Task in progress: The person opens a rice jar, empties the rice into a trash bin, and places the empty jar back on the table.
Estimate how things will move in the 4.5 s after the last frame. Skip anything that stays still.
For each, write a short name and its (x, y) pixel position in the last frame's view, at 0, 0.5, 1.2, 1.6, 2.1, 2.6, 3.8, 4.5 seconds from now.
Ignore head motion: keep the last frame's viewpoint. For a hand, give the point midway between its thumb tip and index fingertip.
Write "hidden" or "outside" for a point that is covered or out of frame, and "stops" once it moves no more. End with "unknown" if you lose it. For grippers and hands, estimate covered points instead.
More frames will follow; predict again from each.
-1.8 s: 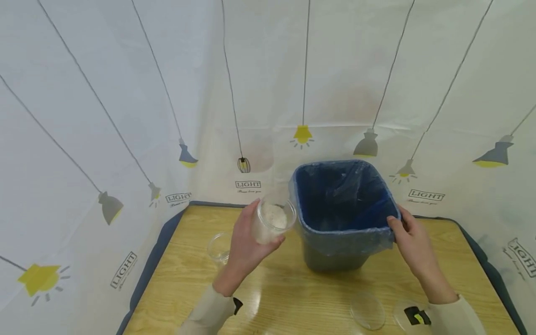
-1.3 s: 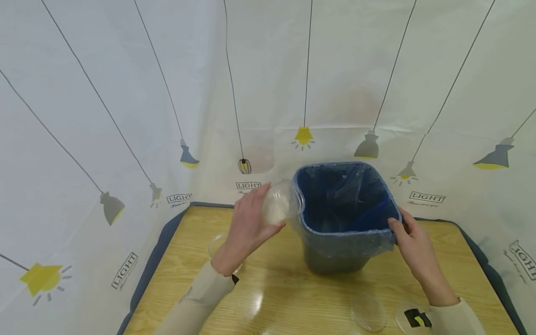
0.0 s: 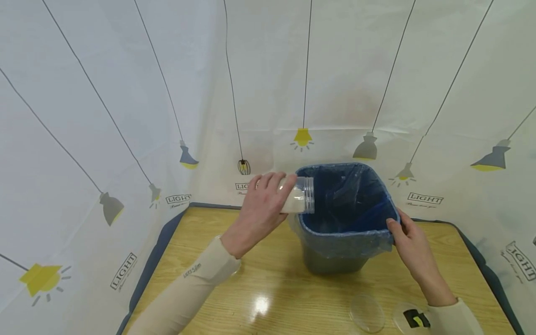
clear plastic rice jar: (289, 195) (294, 195) (298, 196) (298, 196) (300, 194) (302, 194) stops

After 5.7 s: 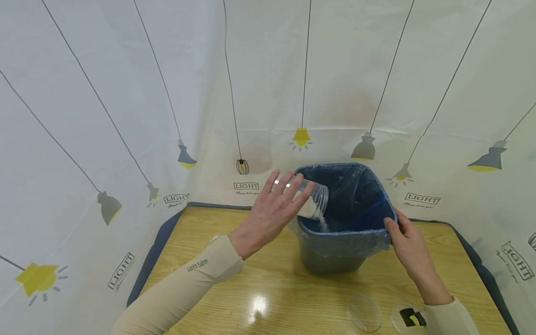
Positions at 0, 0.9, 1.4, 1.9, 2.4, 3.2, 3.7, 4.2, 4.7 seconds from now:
clear plastic rice jar: (303, 195) (305, 196) (305, 196) (307, 196) (308, 196) (312, 196) (315, 198) (318, 194) (314, 193)
left hand: (299, 193) (299, 192) (300, 192) (300, 192) (302, 193) (306, 192) (310, 195) (316, 191) (316, 188)

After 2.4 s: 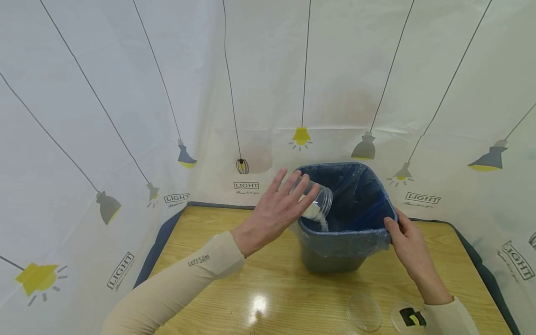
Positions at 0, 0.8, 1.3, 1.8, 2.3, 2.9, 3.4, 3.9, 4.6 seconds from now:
clear plastic rice jar: (308, 195) (312, 196) (315, 198) (318, 194) (314, 192) (314, 194) (316, 195) (306, 193) (294, 197)
left hand: (302, 193) (306, 192) (310, 194) (316, 191) (316, 188) (316, 191) (313, 193) (298, 188) (290, 196)

